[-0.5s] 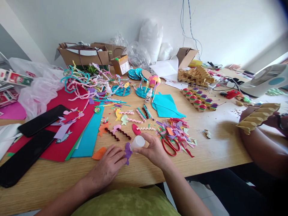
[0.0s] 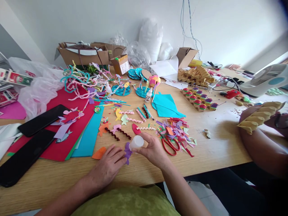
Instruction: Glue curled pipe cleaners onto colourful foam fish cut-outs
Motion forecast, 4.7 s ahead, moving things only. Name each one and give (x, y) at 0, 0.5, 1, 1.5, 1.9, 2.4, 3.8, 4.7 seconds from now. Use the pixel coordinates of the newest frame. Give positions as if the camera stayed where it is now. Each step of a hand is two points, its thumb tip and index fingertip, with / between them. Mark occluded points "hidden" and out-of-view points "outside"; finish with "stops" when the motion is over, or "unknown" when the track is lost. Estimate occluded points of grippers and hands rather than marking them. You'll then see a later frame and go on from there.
small white glue bottle: (137, 142) (134, 145) (137, 145) (136, 146) (136, 147) (137, 144) (135, 145) (149, 137)
right hand: (130, 148)/(134, 145) (129, 149)/(134, 147) (130, 150)/(135, 148) (130, 150)/(135, 146) (130, 151)/(134, 147) (130, 151)/(135, 146) (130, 150)/(134, 147) (151, 139)/(150, 135)

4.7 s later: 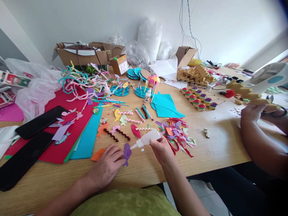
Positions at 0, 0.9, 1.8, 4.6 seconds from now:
small white glue bottle: (148, 138) (153, 125) (132, 112) (148, 107)
left hand: (122, 161)/(128, 163) (117, 160)/(125, 158) (138, 115)/(138, 111) (115, 146)/(122, 147)
right hand: (149, 140)/(149, 135) (164, 123)/(158, 120) (135, 119)/(136, 112) (152, 107)/(151, 106)

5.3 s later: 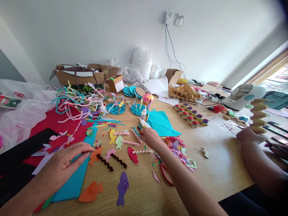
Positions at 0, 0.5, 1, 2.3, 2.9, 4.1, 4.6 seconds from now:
dark brown curled pipe cleaner: (140, 130) (140, 130) (141, 129) (144, 185) (132, 194) (135, 192) (135, 191)
left hand: (90, 153)/(95, 152) (83, 151)/(86, 147) (87, 151)/(91, 148) (99, 174)/(110, 171) (112, 194)/(123, 188) (121, 191)/(128, 183) (121, 191)/(130, 184)
right hand: (142, 135)/(140, 137) (149, 128)/(147, 128) (142, 132)/(142, 132) (144, 176)/(137, 174) (135, 187)/(130, 188) (134, 185)/(131, 187) (134, 185)/(130, 187)

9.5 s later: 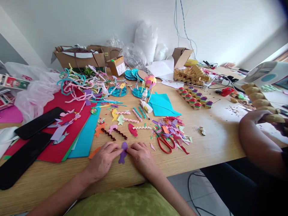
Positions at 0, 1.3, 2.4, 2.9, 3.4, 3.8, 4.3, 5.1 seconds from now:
orange foam fish with one spotted side: (94, 154) (94, 154) (94, 154) (96, 148) (98, 152) (100, 149) (99, 148) (67, 145)
left hand: (114, 153)/(125, 150) (105, 145)/(114, 145) (77, 138)/(80, 133) (91, 158)/(97, 152) (94, 157)/(99, 151) (94, 155)/(102, 153) (93, 150)/(95, 145) (55, 143)/(53, 147)
right hand: (128, 153)/(126, 153) (146, 117)/(144, 119) (114, 151)/(112, 155) (112, 148)/(110, 150) (111, 151)/(109, 148) (113, 145)/(110, 146) (110, 149)/(111, 148) (123, 151)/(122, 153)

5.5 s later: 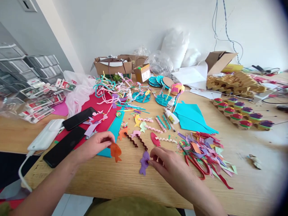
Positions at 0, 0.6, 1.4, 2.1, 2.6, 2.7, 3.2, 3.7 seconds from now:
small white glue bottle: (171, 116) (171, 116) (171, 116) (171, 116) (171, 116) (171, 116) (171, 116) (169, 111)
dark brown curled pipe cleaner: (155, 160) (156, 162) (158, 165) stops
orange foam fish with one spotted side: (116, 151) (125, 155) (122, 153) stops
left hand: (111, 143)/(113, 145) (120, 146)/(124, 149) (111, 141)/(116, 144) (111, 160)/(121, 160) (112, 160)/(121, 159) (112, 161)/(121, 159) (111, 162)/(121, 160) (113, 163)/(120, 160)
right hand: (151, 159)/(151, 162) (140, 165)/(137, 167) (129, 166)/(126, 167) (139, 156)/(132, 152) (189, 123)/(186, 124) (181, 124)/(178, 125) (163, 121)/(163, 122) (165, 117)/(164, 118)

